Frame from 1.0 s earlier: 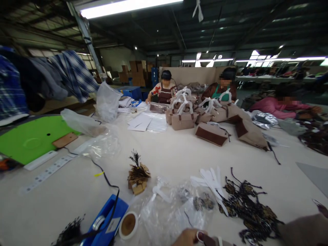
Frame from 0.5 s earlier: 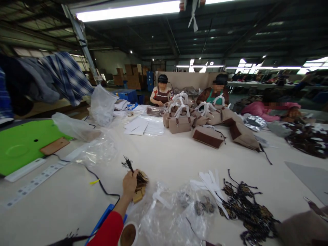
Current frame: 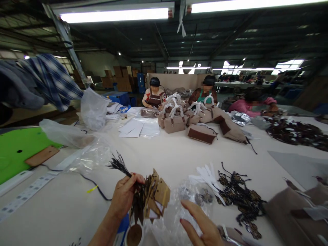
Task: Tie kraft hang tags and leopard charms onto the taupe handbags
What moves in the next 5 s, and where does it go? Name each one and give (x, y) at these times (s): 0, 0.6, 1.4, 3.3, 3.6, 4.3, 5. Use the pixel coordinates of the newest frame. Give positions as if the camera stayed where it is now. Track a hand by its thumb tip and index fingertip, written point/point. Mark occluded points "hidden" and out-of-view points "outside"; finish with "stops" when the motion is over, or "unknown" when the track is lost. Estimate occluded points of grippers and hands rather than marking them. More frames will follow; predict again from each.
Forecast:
bundle of kraft hang tags: (149, 196) (157, 224) (157, 215) (160, 191) stops
taupe handbag with wrapped handles: (236, 238) (236, 238) (236, 238) outside outside outside outside
left hand: (137, 175)/(140, 182) (152, 196)/(152, 209) (159, 196)/(157, 204) (245, 221)/(251, 223) (245, 224)/(252, 224) (241, 223)/(246, 225) (236, 213)/(246, 220)

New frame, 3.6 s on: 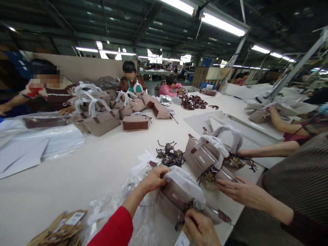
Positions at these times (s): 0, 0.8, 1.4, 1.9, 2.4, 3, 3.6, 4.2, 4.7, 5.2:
taupe handbag with wrapped handles: (180, 198) (177, 200) (176, 198) (178, 195) (175, 195) (175, 192) stops
kraft hang tag with barcode: (182, 238) (192, 239) (178, 236) (170, 225) (164, 217) (167, 210) (160, 198) (162, 198) (163, 202) (160, 199)
left hand: (165, 183)/(168, 180) (163, 185)/(165, 184) (161, 179)/(167, 179) (158, 191)/(156, 197) (156, 202)/(157, 212) (155, 201)/(156, 210) (150, 187)/(153, 193) (160, 194)/(156, 202) (162, 195)/(159, 202) (157, 192)/(160, 192)
right hand: (187, 216)/(186, 225) (191, 226)/(190, 234) (183, 210)/(185, 220) unknown

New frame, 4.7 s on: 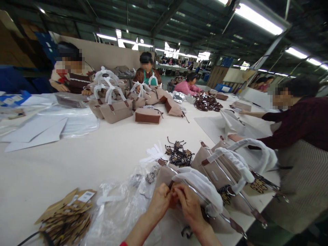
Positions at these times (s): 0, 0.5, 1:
kraft hang tag with barcode: (173, 200) (170, 196) (172, 191)
left hand: (172, 193)/(168, 198) (168, 189)/(171, 189) (169, 185)/(167, 178)
right hand: (177, 189)/(174, 192) (174, 187)/(173, 187) (177, 184)/(175, 184)

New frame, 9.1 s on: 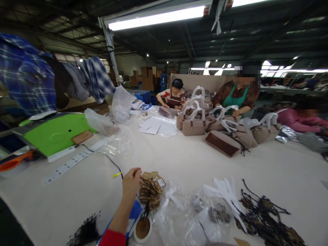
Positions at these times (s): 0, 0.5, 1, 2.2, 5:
bundle of kraft hang tags: (151, 190) (156, 188) (161, 186) (168, 202) (173, 189)

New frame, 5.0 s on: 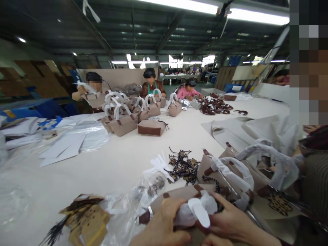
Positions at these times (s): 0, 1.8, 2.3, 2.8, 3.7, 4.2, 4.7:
taupe handbag with wrapped handles: (182, 210) (232, 194) (238, 196) (217, 208) (210, 212) (207, 213) (208, 213)
left hand: (184, 239)/(189, 208) (212, 202)/(211, 198) (243, 174)/(245, 173) (224, 196)/(217, 182) (201, 224)/(208, 232) (182, 227)/(188, 234) outside

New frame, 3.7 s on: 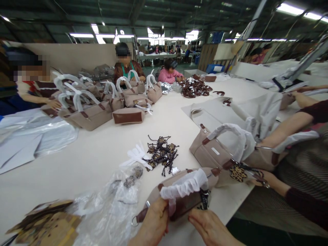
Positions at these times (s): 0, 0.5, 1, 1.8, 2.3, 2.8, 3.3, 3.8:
kraft hang tag with barcode: hidden hidden hidden outside (185, 226) (181, 224) (180, 224) hidden
left hand: (169, 209)/(175, 215) (151, 216)/(159, 219) (157, 233)/(162, 241) outside/(185, 236) (179, 231)/(182, 236) (174, 227)/(178, 223) (174, 226)/(179, 230) (173, 227)/(176, 234)
right hand: (190, 217)/(193, 230) (184, 209)/(183, 213) (183, 229)/(182, 223) (190, 234)/(190, 235) (191, 222)/(187, 224) (186, 215)/(186, 223) (181, 216)/(183, 223) (179, 220)/(183, 229)

